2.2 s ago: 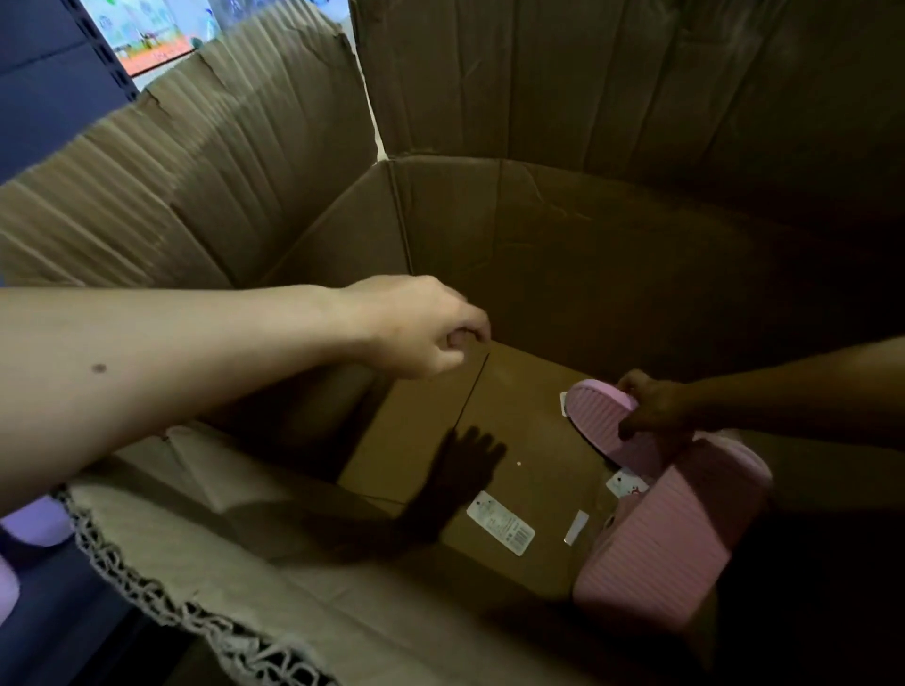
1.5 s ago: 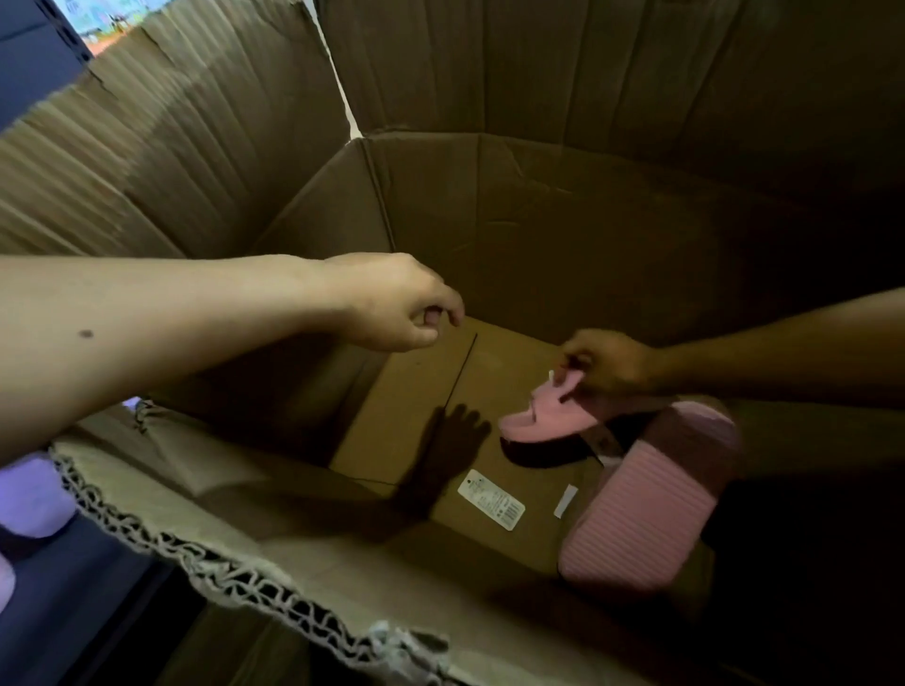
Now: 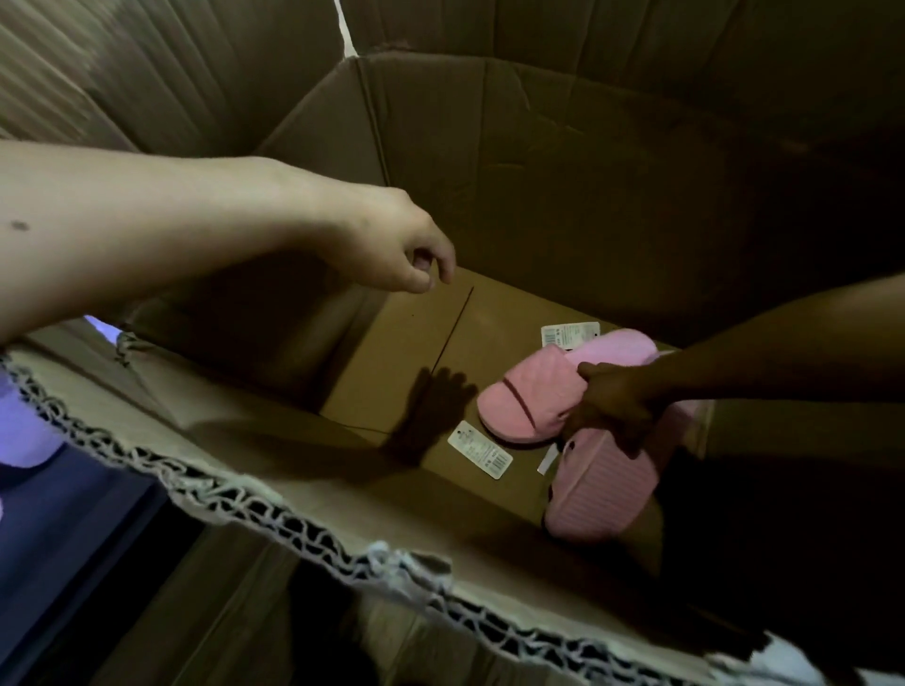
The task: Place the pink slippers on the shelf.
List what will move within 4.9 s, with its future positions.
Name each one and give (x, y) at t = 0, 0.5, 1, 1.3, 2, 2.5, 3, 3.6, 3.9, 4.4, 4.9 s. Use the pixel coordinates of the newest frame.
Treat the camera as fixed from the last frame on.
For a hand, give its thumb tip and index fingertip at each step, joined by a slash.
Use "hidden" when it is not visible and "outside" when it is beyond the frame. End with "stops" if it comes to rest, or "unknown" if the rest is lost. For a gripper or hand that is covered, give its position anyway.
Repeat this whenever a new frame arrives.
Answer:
pink quilted slipper: hidden (484, 231) (432, 164) (545, 104) (340, 207) (440, 186) (410, 103) (373, 242) (384, 267) (390, 289) (384, 281)
pink quilted slipper: hidden (438, 316) (317, 310) (439, 264) (298, 358) (537, 358) (525, 291) (529, 126) (410, 82) (457, 201) (468, 139)
left hand: (437, 283)/(462, 287) (393, 280)/(401, 255) (409, 196)/(340, 143) (471, 160)/(392, 104) (387, 166)/(285, 66) (429, 145)/(358, 77) (416, 80)/outside (386, 234)/(375, 91) (412, 223)/(373, 55) (415, 264)/(414, 119) (408, 257)/(399, 121)

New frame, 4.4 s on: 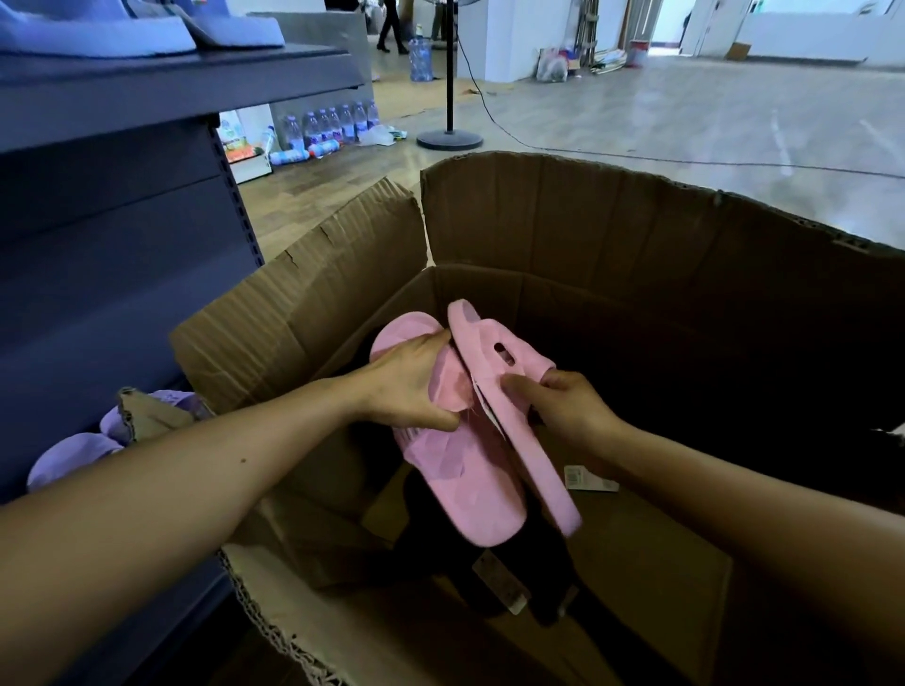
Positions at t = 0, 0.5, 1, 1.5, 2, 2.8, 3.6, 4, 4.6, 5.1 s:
pink quilted slipper: (450, 436) (447, 431) (452, 455) (290, 83) hidden hidden hidden hidden hidden hidden
pink quilted slipper: (512, 403) (522, 375) (503, 364) outside hidden hidden hidden hidden hidden hidden
left hand: (471, 422)/(471, 329) (469, 419)/(462, 331) (475, 411)/(441, 337) outside unknown
right hand: (501, 378)/(496, 399) (483, 418)/(509, 404) (466, 380)/(487, 387) outside unknown

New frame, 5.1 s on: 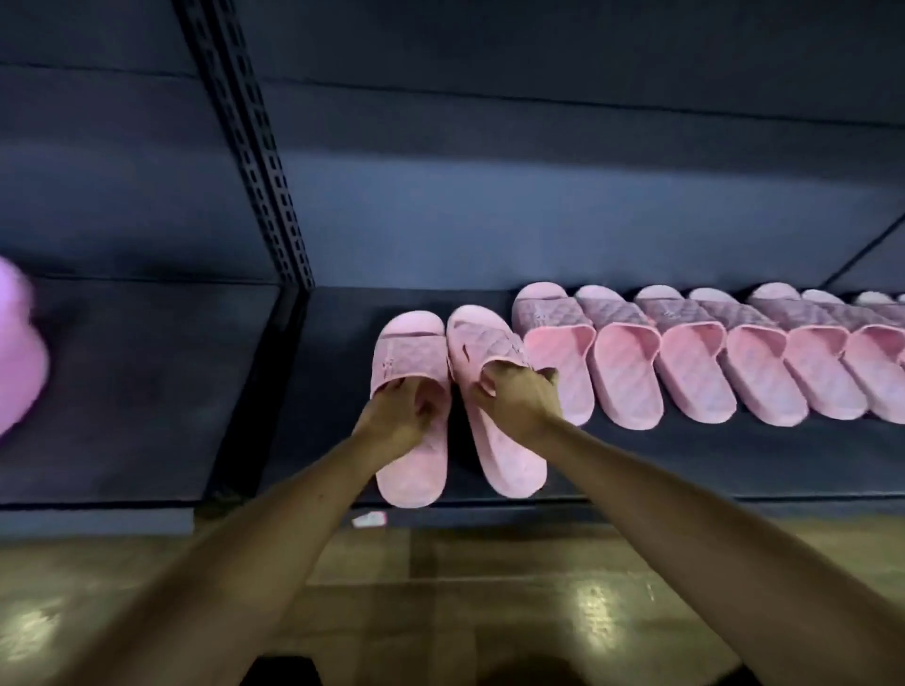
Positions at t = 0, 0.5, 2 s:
pink quilted slipper: (412, 407) (406, 399) (411, 361)
pink quilted slipper: (496, 396) (492, 389) (482, 361)
left hand: (429, 401)/(434, 393) (452, 441)/(440, 372) (439, 373)/(442, 326)
right hand: (474, 379)/(494, 398) (478, 469)/(467, 392) (507, 408)/(484, 351)

